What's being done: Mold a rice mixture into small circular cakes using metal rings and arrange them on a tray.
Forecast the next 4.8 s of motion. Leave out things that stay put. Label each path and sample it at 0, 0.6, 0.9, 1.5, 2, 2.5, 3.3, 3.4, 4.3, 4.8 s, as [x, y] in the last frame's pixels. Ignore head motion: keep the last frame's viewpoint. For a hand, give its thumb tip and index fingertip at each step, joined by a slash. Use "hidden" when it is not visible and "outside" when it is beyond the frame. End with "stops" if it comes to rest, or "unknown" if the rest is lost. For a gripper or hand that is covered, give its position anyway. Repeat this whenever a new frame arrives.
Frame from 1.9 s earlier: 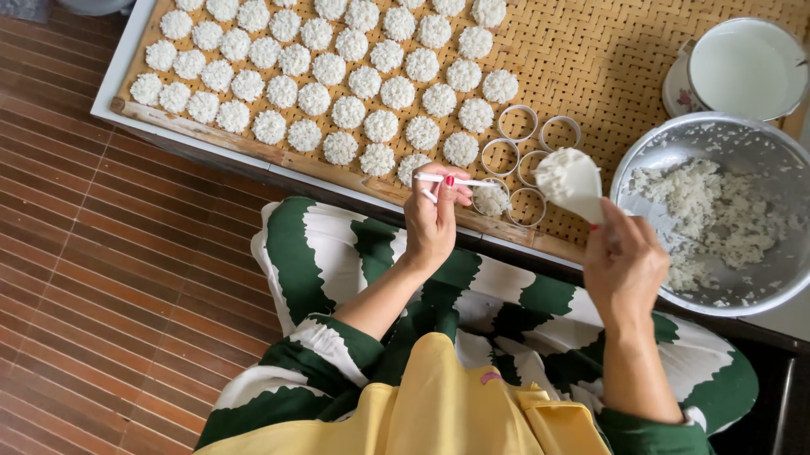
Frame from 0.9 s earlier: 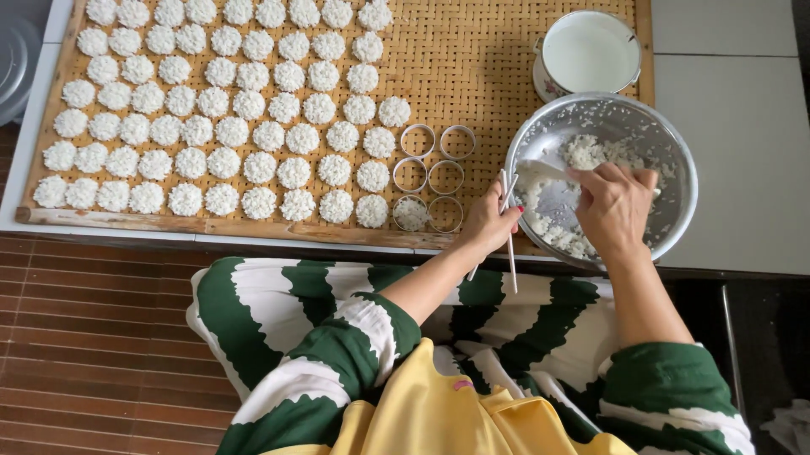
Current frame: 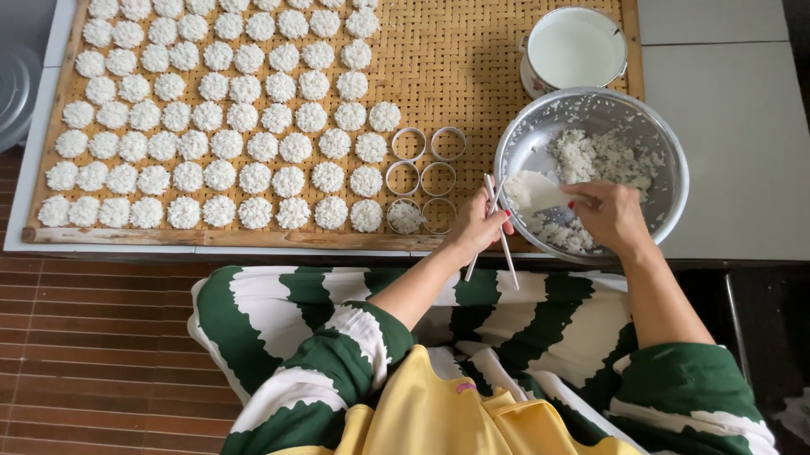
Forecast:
white plastic rice paddle: [542, 192] [554, 196] [569, 181] [473, 194] [463, 201] stops
pair of white chopsticks: [495, 227] [498, 228] [437, 213] [380, 208] [401, 206] [402, 212] [417, 221] [418, 216] [419, 225] [418, 217]
left hand: [505, 214]/[498, 190] [510, 212]/[510, 206] [439, 185]/[455, 184] [374, 200]/[395, 196] [401, 204]/[411, 199] [404, 209]/[413, 206] [421, 217]/[428, 214] [424, 214]/[432, 208] [423, 222]/[430, 217] [423, 215]/[429, 212]
right hand: [580, 205]/[562, 186] [600, 215]/[585, 196] [611, 204]/[602, 188] [504, 214]/[495, 197] [493, 221]/[483, 204] stops

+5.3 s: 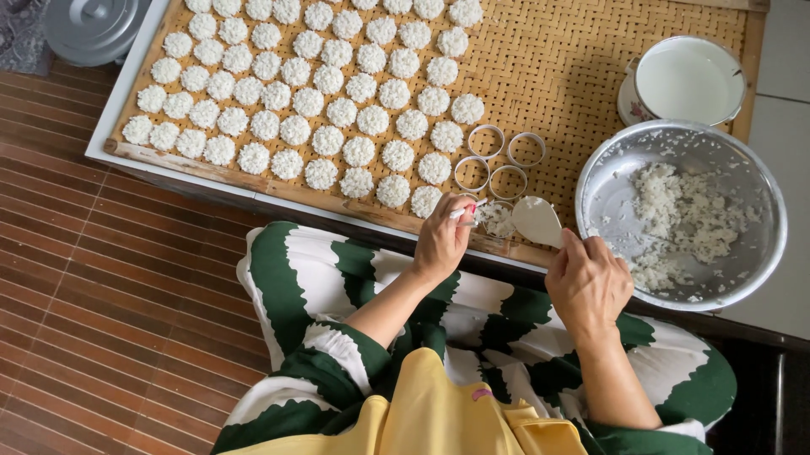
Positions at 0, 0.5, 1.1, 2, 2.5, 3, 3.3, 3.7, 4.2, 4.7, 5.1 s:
white plastic rice paddle: [538, 222] [538, 209] [722, 191] [688, 213] [610, 203] [619, 217] [636, 209] [574, 175] [514, 167] [507, 164] [506, 162]
pair of white chopsticks: [467, 210] [474, 216] [558, 219] [552, 225] [551, 226] [548, 224] [512, 193] [456, 121] [449, 132] [453, 138] [456, 146]
left hand: [470, 208]/[474, 206] [479, 214]/[486, 212] [578, 197]/[571, 189] [565, 208]/[574, 185] [574, 208]/[569, 182] [574, 207]/[572, 206] [533, 159]/[544, 175] [459, 94]/[474, 104] [455, 125]/[459, 135] [464, 131]/[465, 133] [469, 139]/[468, 143]
right hand: [569, 249]/[567, 231] [566, 242]/[565, 221] [750, 224]/[754, 208] [729, 236]/[723, 224] [640, 230]/[635, 215] [656, 247]/[652, 230] [675, 244]/[668, 224] [611, 207]/[610, 188] [545, 181]/[537, 169] [539, 187]/[528, 167] [540, 182]/[529, 167]

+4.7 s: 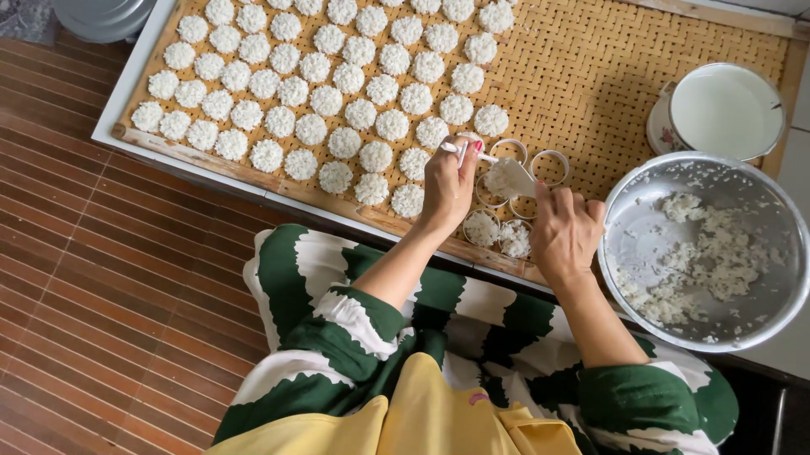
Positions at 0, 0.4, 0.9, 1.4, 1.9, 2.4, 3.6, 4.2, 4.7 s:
white plastic rice paddle: [518, 179] [517, 178] [517, 178] [535, 181] [512, 182] [548, 165] [660, 239] [642, 264] [645, 255]
pair of white chopsticks: [464, 152] [467, 158] [481, 169] [467, 165] [463, 172] [466, 167] [566, 246] stops
left hand: [476, 145]/[477, 146] [480, 152]/[479, 156] [490, 163]/[496, 168] [477, 161]/[478, 166] [472, 169]/[472, 172] [476, 165]/[477, 162] [587, 237]/[585, 215] [584, 234]/[584, 207] [593, 230]/[586, 215]
right hand: [549, 206]/[539, 184] [551, 201]/[540, 184] [548, 201]/[542, 185] [563, 210]/[563, 192] [543, 208]/[538, 193] [578, 195]/[576, 178] [717, 258]/[692, 246] [692, 292]/[679, 266] [695, 284]/[682, 267]

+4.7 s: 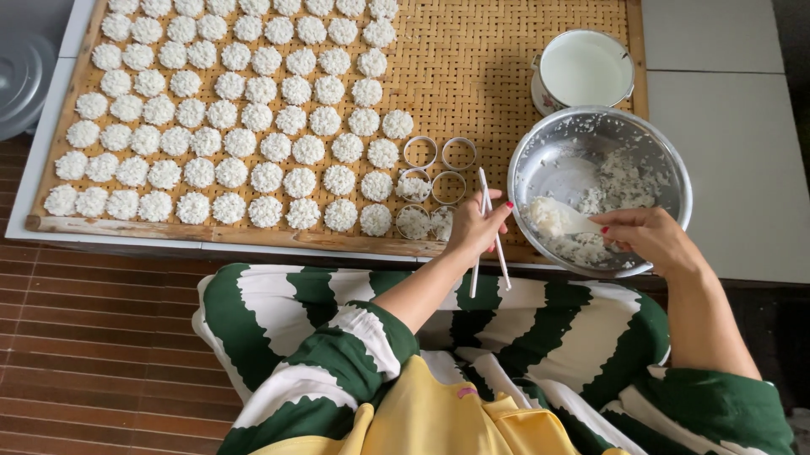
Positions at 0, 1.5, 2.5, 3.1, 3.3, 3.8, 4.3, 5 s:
white plastic rice paddle: [563, 219] [453, 164] [456, 158] [619, 170] [624, 173] [580, 218] [557, 199] [550, 198]
pair of white chopsticks: [487, 229] [392, 156] [400, 166] [475, 222] [494, 228] [500, 226] stops
left hand: [509, 208]/[502, 196] [398, 145]/[404, 149] [411, 160]/[413, 163] [491, 197]/[494, 202] [512, 208]/[510, 210] stops
right hand: [610, 233]/[596, 221] [487, 181]/[477, 164] [488, 177]/[483, 160] [665, 190]/[650, 174] [661, 192]/[649, 174] [626, 218]/[607, 215] [602, 215]/[590, 199] [588, 215]/[577, 197]

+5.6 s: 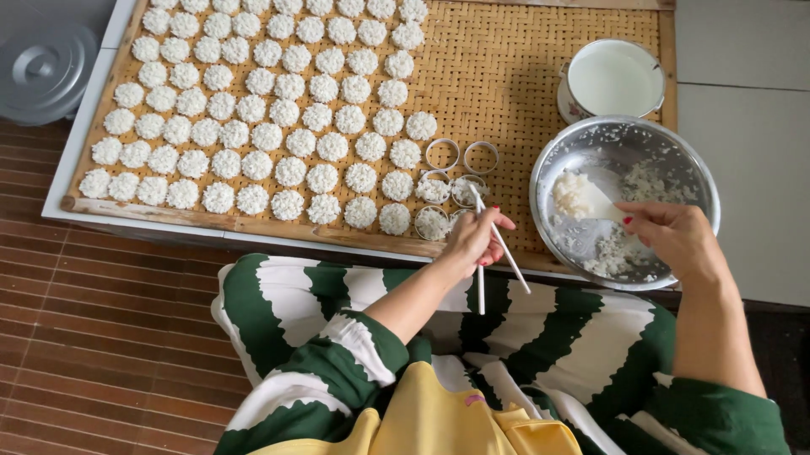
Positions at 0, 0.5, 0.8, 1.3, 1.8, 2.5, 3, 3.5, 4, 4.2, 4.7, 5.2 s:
white plastic rice paddle: [589, 200] [474, 142] [452, 146] [450, 146] [449, 139] [596, 141] [645, 219] [595, 254] [583, 225] [584, 221] [545, 150] [506, 148]
pair of white chopsticks: [489, 241] [380, 127] [390, 130] [392, 137] [401, 144] [443, 171] [518, 235] [520, 238] [514, 243] [517, 242] [435, 157] [447, 118]
left hand: [501, 217]/[510, 232] [384, 120]/[388, 119] [396, 125]/[401, 126] [400, 129]/[404, 136] [410, 140]/[413, 147] [447, 146]/[449, 178] [534, 216]/[534, 216] [532, 220]/[533, 218] [527, 227]/[531, 225] [533, 224]/[531, 226] [433, 124]/[450, 146] [450, 108]/[455, 111]
right hand: [632, 224]/[625, 205] [510, 157]/[503, 143] [487, 153]/[475, 143] [491, 161]/[472, 145] [487, 154]/[472, 142] [633, 167]/[640, 145] [698, 225]/[678, 217] [642, 261]/[627, 249] [625, 240]/[616, 222] [625, 238]/[617, 221] [584, 169]/[580, 147] [530, 158]/[530, 154]

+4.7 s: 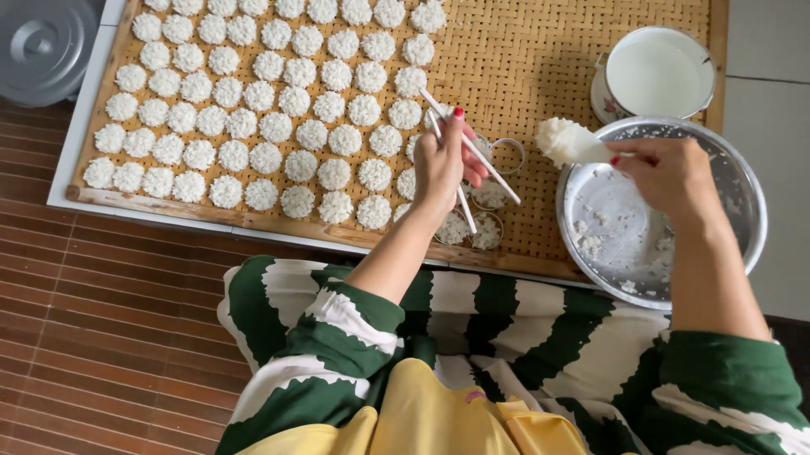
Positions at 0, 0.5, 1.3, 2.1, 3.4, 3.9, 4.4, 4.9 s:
white plastic rice paddle: [577, 144] [534, 140] [531, 134] [528, 139] [526, 146] [526, 137] stops
pair of white chopsticks: [459, 152] [473, 107] [482, 113] [492, 126] [489, 124] [495, 138] [496, 142] [503, 150]
left hand: [458, 115]/[475, 140] [477, 98]/[482, 100] [489, 107]/[493, 109] [499, 121]/[503, 123] [493, 119]/[498, 116] [504, 131]/[508, 128] [502, 138]/[505, 136] [511, 143]/[515, 141]
right hand: [620, 167]/[617, 143] [560, 152]/[560, 147] [560, 138]/[558, 137] [561, 146]/[558, 147] [570, 151]/[558, 156] [554, 144]/[552, 145] [553, 147]/[551, 139] [552, 143]/[550, 135]

